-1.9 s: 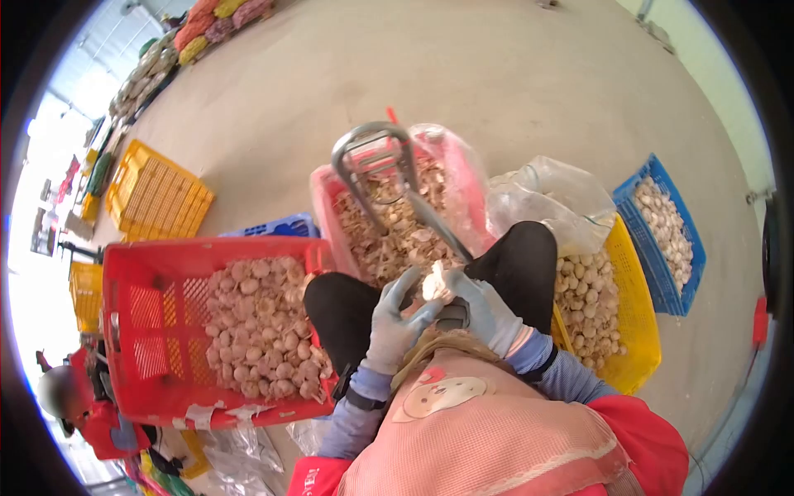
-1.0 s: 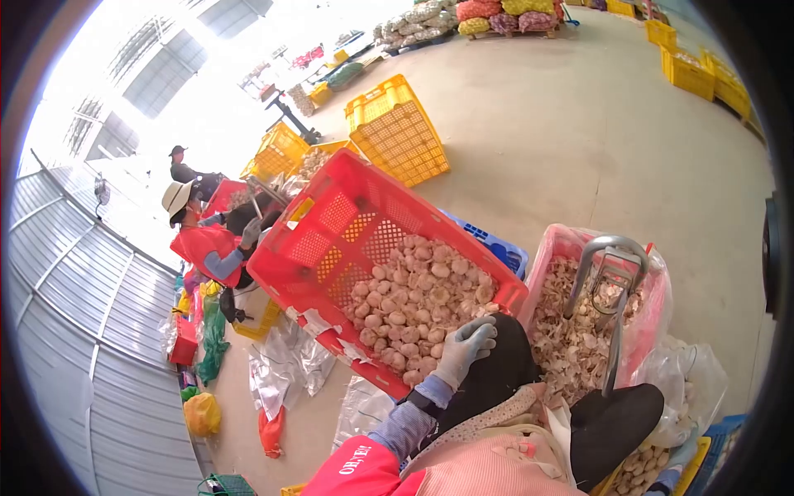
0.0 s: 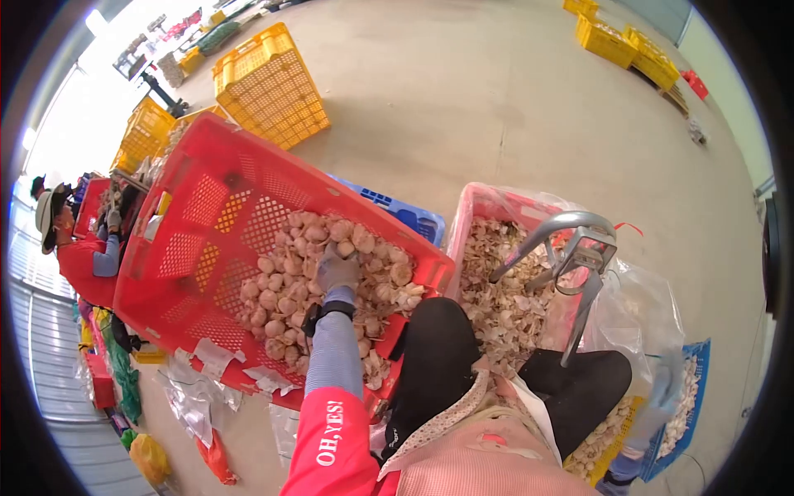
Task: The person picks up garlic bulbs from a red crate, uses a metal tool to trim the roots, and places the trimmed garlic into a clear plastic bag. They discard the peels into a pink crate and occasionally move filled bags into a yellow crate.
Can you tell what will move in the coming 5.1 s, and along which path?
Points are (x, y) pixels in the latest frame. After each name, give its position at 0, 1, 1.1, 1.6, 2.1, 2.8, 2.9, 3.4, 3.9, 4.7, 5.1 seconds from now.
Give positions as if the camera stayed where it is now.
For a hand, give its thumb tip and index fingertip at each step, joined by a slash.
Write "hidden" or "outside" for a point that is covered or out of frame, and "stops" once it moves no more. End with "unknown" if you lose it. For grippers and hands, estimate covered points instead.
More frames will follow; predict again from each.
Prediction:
round white garlic bulb: hidden (552, 306) (554, 307) (565, 355) (553, 318) (557, 297) (552, 301) (565, 370) (560, 392) (536, 377) (518, 367)
metal cutter lever blade: (582, 316) (583, 315) (577, 307) (594, 324) (589, 322) (566, 299) (580, 306) (580, 331) stops
left hand: (357, 254)/(332, 240) (564, 316)/(552, 298) (562, 319)/(551, 297) (551, 375)/(550, 339) (555, 333)/(549, 297) (558, 308)/(558, 286) (553, 312)/(558, 288) (552, 373)/(550, 369) (557, 410)/(560, 373) (529, 385)/(536, 359) (521, 382)/(511, 353)
right hand: (663, 370)/(674, 352) (570, 346)/(575, 334) (565, 332)/(576, 317) (561, 373)/(582, 347) (575, 356)/(572, 357) (563, 336)/(573, 327) (570, 335)/(586, 317) (583, 365)/(563, 359) (581, 374)/(555, 393) (537, 397)/(556, 371) (541, 405)/(536, 406)

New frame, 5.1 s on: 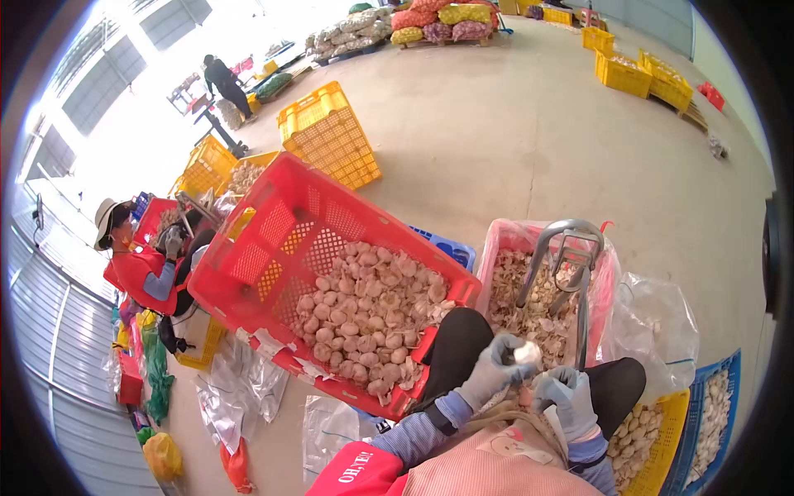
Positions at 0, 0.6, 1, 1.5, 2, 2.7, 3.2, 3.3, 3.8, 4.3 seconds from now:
round white garlic bulb: (527, 356) (448, 336) (459, 331) (618, 360) hidden hidden hidden hidden hidden hidden
left hand: (530, 368)/(522, 345) (446, 340)/(440, 321) (457, 342)/(452, 311) (547, 387)/(553, 357) (412, 336)/(409, 323) (445, 339)/(433, 319) (484, 337)/(475, 310) stops
right hand: (543, 380)/(540, 383) (526, 388)/(529, 374) (533, 382)/(535, 369) (607, 366)/(615, 351) (641, 344)/(644, 334) (622, 351)/(629, 344) stops

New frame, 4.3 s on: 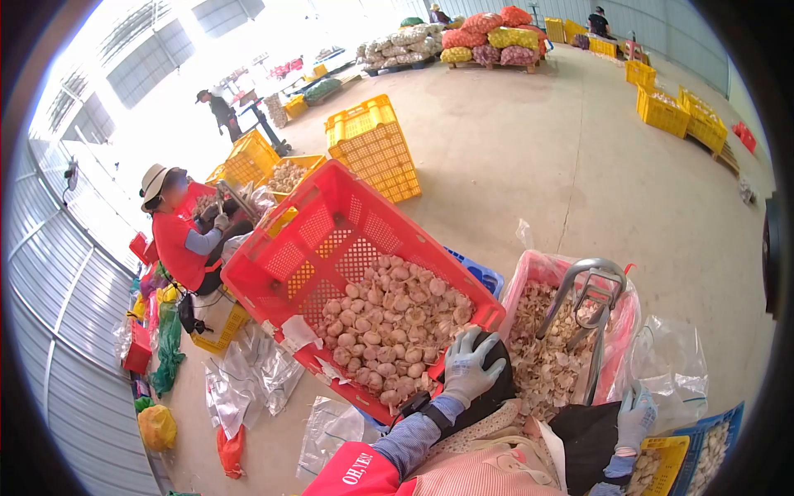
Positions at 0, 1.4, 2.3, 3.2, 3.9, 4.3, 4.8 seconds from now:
pinkish garlic bulb: hidden hidden hidden (557, 394) (545, 409) (568, 353) (578, 338)
right hand: (631, 391)/(637, 386) (630, 388)/(634, 385) (629, 384)/(634, 382) (553, 399)/(552, 387) (544, 421)/(561, 384) (581, 377)/(596, 370) (588, 384)/(597, 380)

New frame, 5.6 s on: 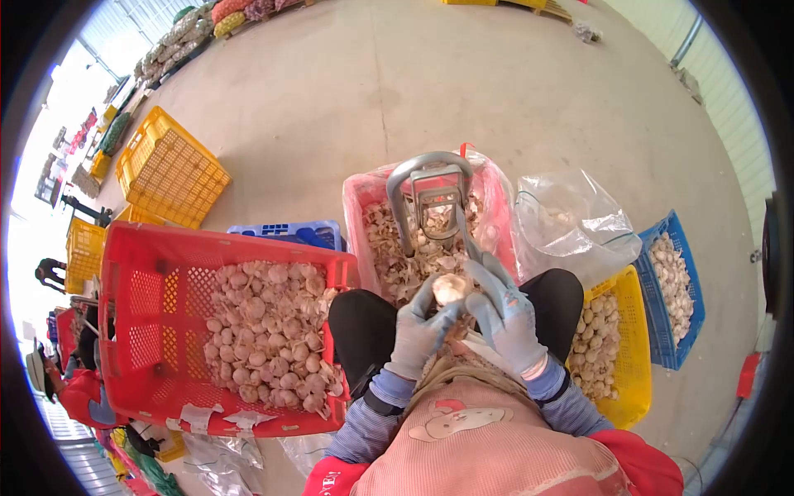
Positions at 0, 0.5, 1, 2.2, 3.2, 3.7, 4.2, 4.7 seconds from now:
pinkish garlic bulb: (452, 289) (487, 326) (473, 349) hidden (460, 319) (489, 316) (466, 327) hidden
metal cutter lever blade: (471, 246) (481, 267) (481, 267) (492, 282) (478, 262) stops
left hand: (460, 305)/(449, 279) (475, 353)/(466, 319) (469, 365)/(468, 345) (432, 289)/(431, 277) (454, 325)/(448, 302) (441, 318)/(437, 304) (473, 339)/(466, 312) (423, 315)/(447, 308)
right hand: (473, 298)/(475, 265) (496, 305)/(479, 303) (470, 346)/(465, 327) (486, 274)/(482, 263) (482, 312)/(463, 311) (484, 329)/(481, 297) (482, 327)/(473, 308) (598, 202)/(596, 196)

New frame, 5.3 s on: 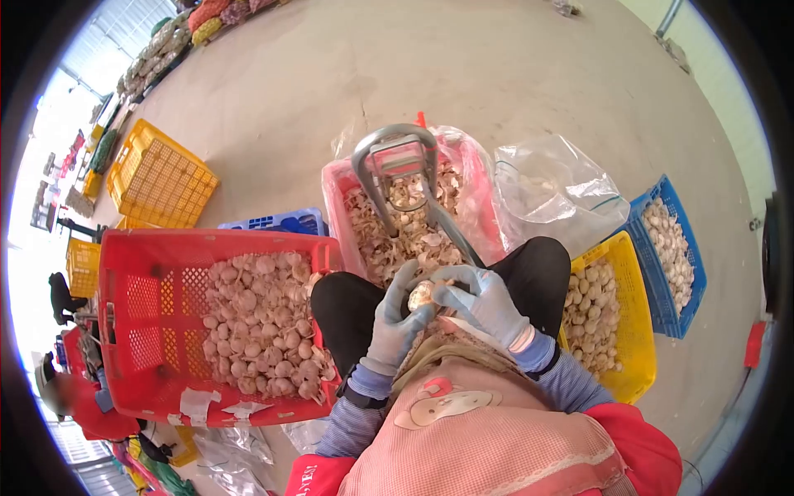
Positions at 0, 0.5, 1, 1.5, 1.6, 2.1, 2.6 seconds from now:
cream garlic bulb: (423, 296) (401, 266) (405, 227) (437, 291) (435, 303) (429, 289) (405, 231)
metal cutter lever blade: (452, 232) (446, 218) (446, 217) (447, 234) (447, 234) (447, 234) (445, 217)
left hand: (433, 308)/(417, 265) (393, 275)/(390, 249) (406, 240)/(397, 215) (431, 311)/(426, 275) (427, 309)/(430, 287) (414, 298)/(417, 267) (410, 244)/(397, 220)
right hand: (439, 292)/(436, 284) (455, 242)/(458, 225) (447, 244)/(454, 222) (442, 309)/(436, 276) (446, 314)/(436, 286) (435, 304)/(441, 263) (453, 254)/(449, 256)

